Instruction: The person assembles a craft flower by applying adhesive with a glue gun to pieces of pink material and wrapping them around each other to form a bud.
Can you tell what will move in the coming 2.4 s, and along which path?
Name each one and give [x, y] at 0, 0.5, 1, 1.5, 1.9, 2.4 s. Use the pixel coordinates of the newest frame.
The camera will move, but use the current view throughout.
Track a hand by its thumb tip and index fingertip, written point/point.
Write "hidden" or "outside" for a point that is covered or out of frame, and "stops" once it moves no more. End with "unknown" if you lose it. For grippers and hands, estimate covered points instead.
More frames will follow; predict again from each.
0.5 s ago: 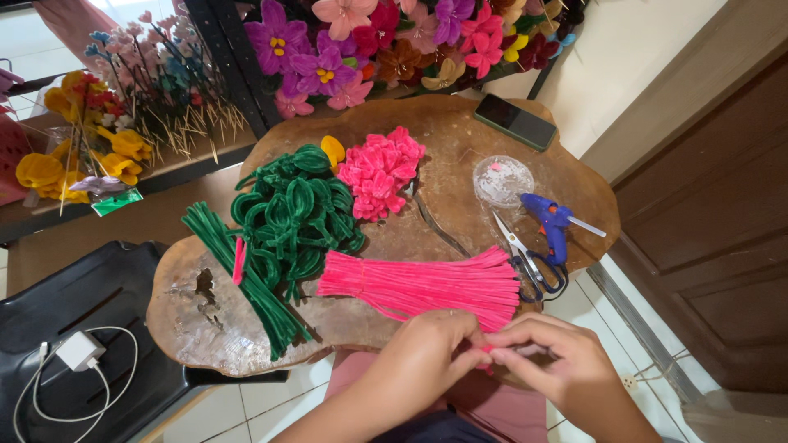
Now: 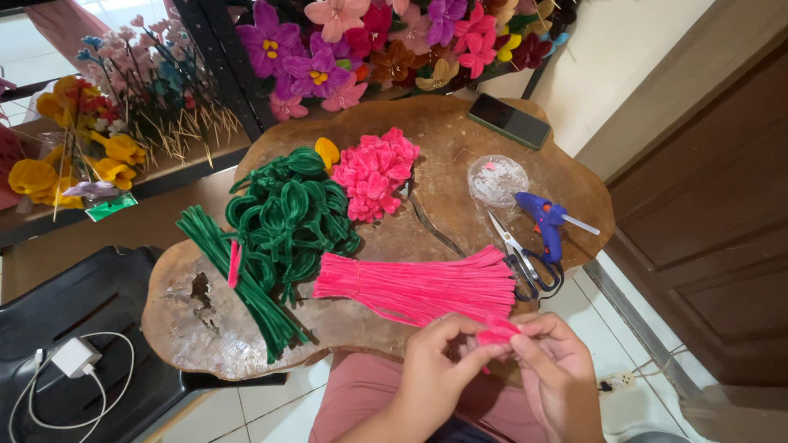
small pink pipe-cleaner flower bud: [496, 333] [497, 339] [485, 336] [488, 328] [492, 344] [489, 355]
left hand: [502, 348]/[491, 340] [499, 347]/[479, 357] [500, 331]/[532, 318] [493, 331]/[506, 324] [492, 352]/[499, 365] [501, 368]/[501, 386]
right hand: [516, 342]/[522, 337] [506, 356]/[516, 354] [501, 356]/[509, 355] [506, 346]/[505, 340] [499, 355]/[511, 326] [504, 356]/[517, 337]

